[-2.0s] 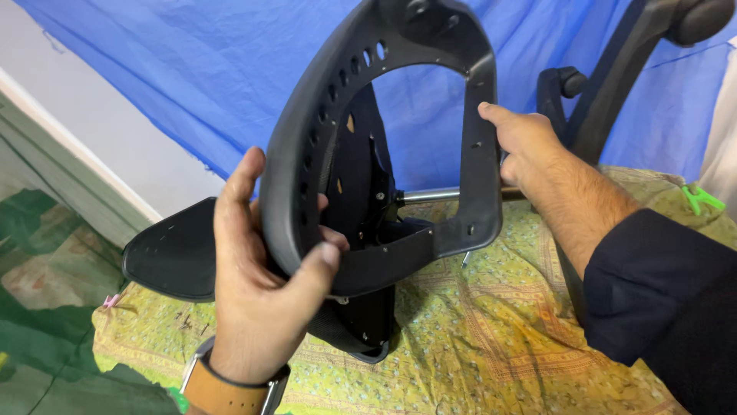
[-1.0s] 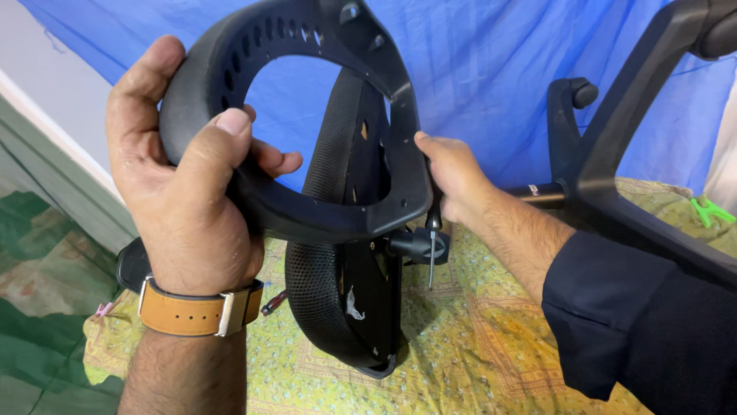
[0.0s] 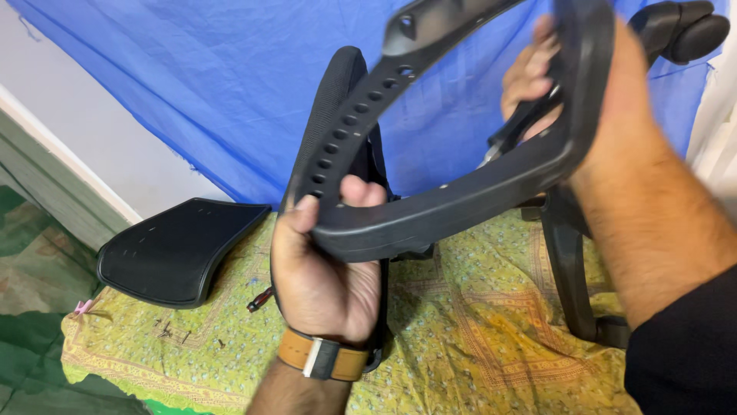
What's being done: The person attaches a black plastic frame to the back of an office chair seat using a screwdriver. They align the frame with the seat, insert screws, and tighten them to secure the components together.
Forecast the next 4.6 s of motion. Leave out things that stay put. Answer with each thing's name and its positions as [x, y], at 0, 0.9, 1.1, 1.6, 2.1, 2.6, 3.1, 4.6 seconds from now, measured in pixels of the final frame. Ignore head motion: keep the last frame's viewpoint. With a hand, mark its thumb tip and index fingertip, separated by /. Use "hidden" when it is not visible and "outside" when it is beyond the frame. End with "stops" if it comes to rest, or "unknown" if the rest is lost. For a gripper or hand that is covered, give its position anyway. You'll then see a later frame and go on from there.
black plastic loop armrest frame: [455, 121] [386, 157] [363, 161] [353, 195] [387, 184] [278, 91] [286, 131] [284, 132]
black-handled screwdriver: [512, 129] [413, 167] [391, 171] [389, 206] [431, 179] [489, 143] [473, 116] [391, 239]
left hand: [307, 199]/[325, 162] [337, 258]/[310, 238] [334, 242]/[279, 208] [339, 222]/[271, 186] [389, 207]/[330, 160] outside/[148, 135] [253, 212]/[263, 209] [254, 156]/[267, 175]
right hand: outside/[548, 34] [370, 70]/[364, 85] [341, 81]/[337, 99] [320, 119]/[322, 145] [329, 147]/[347, 161] [357, 209]/[366, 180] [373, 142]/[364, 120] [354, 132]/[347, 178]

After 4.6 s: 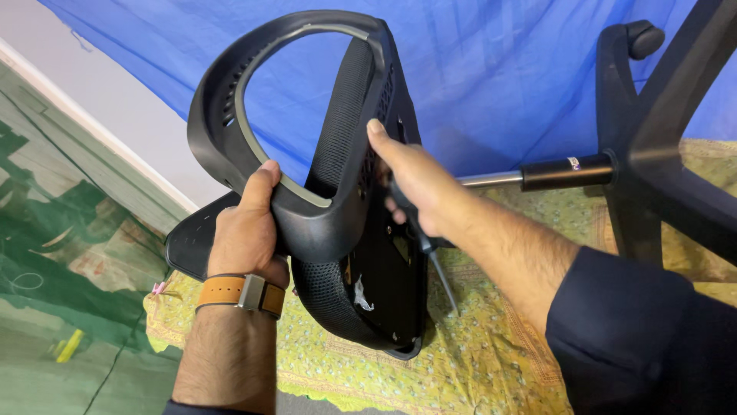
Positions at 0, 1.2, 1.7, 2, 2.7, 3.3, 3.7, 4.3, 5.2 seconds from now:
black plastic loop armrest frame: [299, 133] [300, 131] [313, 129] [309, 120] [322, 120] [316, 121] [312, 119] stops
black-handled screwdriver: [421, 240] [423, 238] [432, 239] [438, 218] [447, 239] [437, 237] [438, 235] [496, 304] [504, 267]
left hand: [267, 163]/[288, 177] [259, 177]/[287, 194] [269, 149]/[294, 148] [294, 148]/[302, 161] [257, 155]/[281, 156] [263, 159]/[290, 166] [269, 158]/[287, 168] [269, 154]/[288, 165] [275, 154]/[291, 181]
right hand: [375, 124]/[373, 173] [350, 133]/[354, 181] [361, 129]/[364, 172] [379, 123]/[372, 164] [352, 124]/[353, 175] [350, 127]/[351, 171] [353, 120]/[346, 165] [432, 230]/[435, 239] [444, 192]/[445, 214]

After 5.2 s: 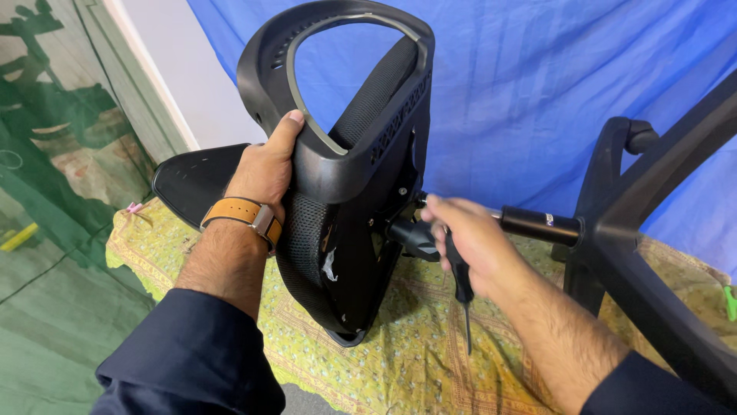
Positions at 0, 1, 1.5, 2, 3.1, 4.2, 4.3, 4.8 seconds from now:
black plastic loop armrest frame: [336, 98] [345, 88] [350, 83] [362, 84] [375, 79] [505, 117] [496, 113] [609, 79]
black-handled screwdriver: [462, 282] [414, 209] [421, 203] [425, 186] [413, 205] [518, 277] [520, 269] [576, 262]
left hand: [297, 111]/[301, 144] [314, 97]/[308, 133] [353, 179]/[332, 155] [355, 200]/[337, 169] [337, 74]/[348, 88] [457, 41]/[450, 18] [458, 21]/[450, 9] outside
right hand: [432, 200]/[427, 220] [384, 109]/[379, 145] [396, 102]/[389, 137] [385, 89]/[385, 125] [405, 104]/[397, 137] [590, 200]/[514, 193] [542, 195]/[528, 189] [563, 170]/[577, 167]

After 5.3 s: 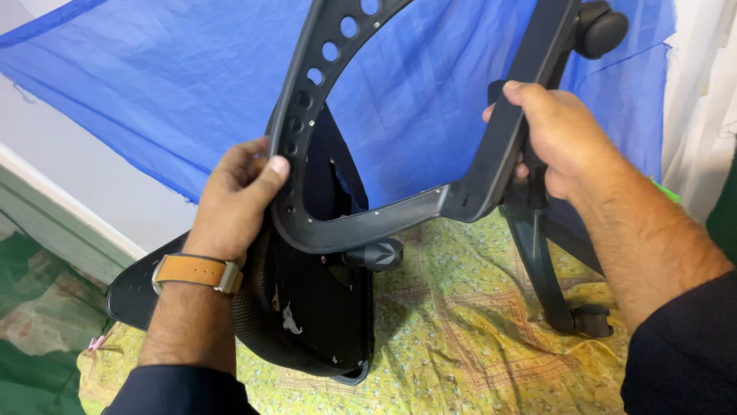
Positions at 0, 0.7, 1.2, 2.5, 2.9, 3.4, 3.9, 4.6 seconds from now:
black plastic loop armrest frame: [420, 110] [400, 174] [337, 208] [412, 301] [447, 327] [491, 345] [498, 373] [493, 350]
black-handled screwdriver: [537, 194] [434, 128] hidden [541, 377] [567, 375] [615, 392] [625, 402] [645, 411]
left hand: [281, 162]/[270, 142] [335, 278]/[375, 274] [352, 344]/[375, 319] outside/[394, 405] outside/[397, 405] [417, 412]/[411, 401] [419, 407]/outside [426, 380]/[424, 386]
right hand: [507, 84]/[490, 118] [417, 48]/[400, 76] [309, 113]/[309, 130] [509, 287]/[501, 320] [530, 310]/[521, 323] [568, 331]/[555, 326] [561, 333]/[556, 340] [557, 327]/[561, 335]

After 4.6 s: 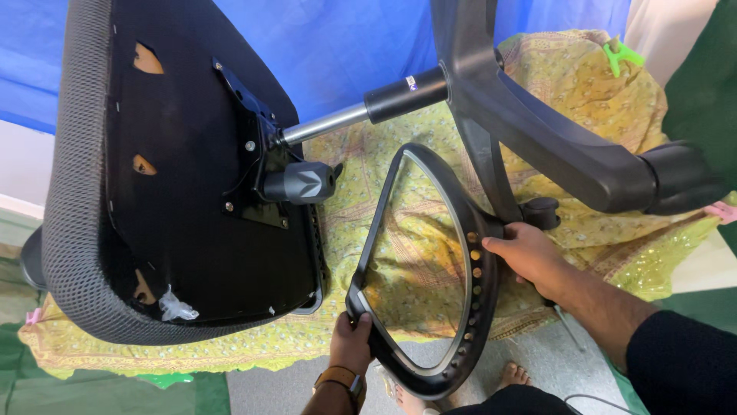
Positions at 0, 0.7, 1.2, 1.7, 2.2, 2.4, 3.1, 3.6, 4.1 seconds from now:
black plastic loop armrest frame: [426, 271] [426, 269] [426, 271] [432, 270] [427, 270] [430, 271] [441, 283] [452, 280] [434, 270]
black-handled screwdriver: [558, 314] [628, 232] [640, 236] [610, 242] [605, 229] stops
left hand: [366, 311]/[367, 315] [368, 312]/[370, 320] [363, 318]/[370, 321] [377, 320]/[383, 325] [377, 330]/[384, 334] [374, 337]/[380, 338] [381, 341]/[388, 343] [400, 333]/[405, 334] [360, 318]/[368, 319]
right hand: [484, 239]/[489, 244] [595, 181]/[599, 191] [614, 182]/[613, 192] [602, 206]/[607, 200] [479, 276]/[496, 285] [477, 289]/[485, 285] [494, 291]/[490, 272] [504, 301]/[498, 268] [500, 320]/[490, 270]

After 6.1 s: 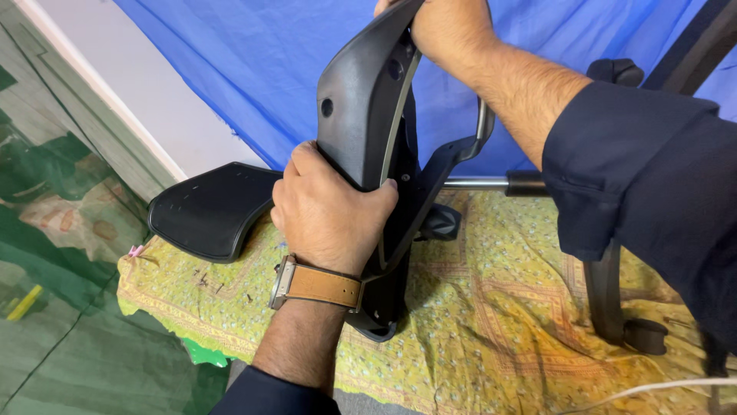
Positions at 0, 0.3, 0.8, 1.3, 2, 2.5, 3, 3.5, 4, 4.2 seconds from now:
black plastic loop armrest frame: [397, 133] [371, 129] [362, 114] [366, 117] [338, 105] [333, 107] [336, 106] [336, 106] [335, 102] [331, 108]
left hand: [386, 181]/[316, 153] [373, 146]/[314, 151] [334, 135]/[320, 141] [307, 132]/[324, 149] [274, 124]/[307, 136] [290, 129]/[316, 142] [291, 125]/[316, 159] [283, 154]/[303, 152] [286, 151]/[313, 156] [299, 159]/[316, 158]
right hand: outside/[385, 3] outside [435, 94]/[458, 68] [415, 120]/[424, 127] [387, 65]/[395, 61] [384, 75]/[394, 82] [392, 68]/[388, 76] [387, 75]/[380, 88] [386, 75]/[377, 86] [384, 81]/[383, 92]

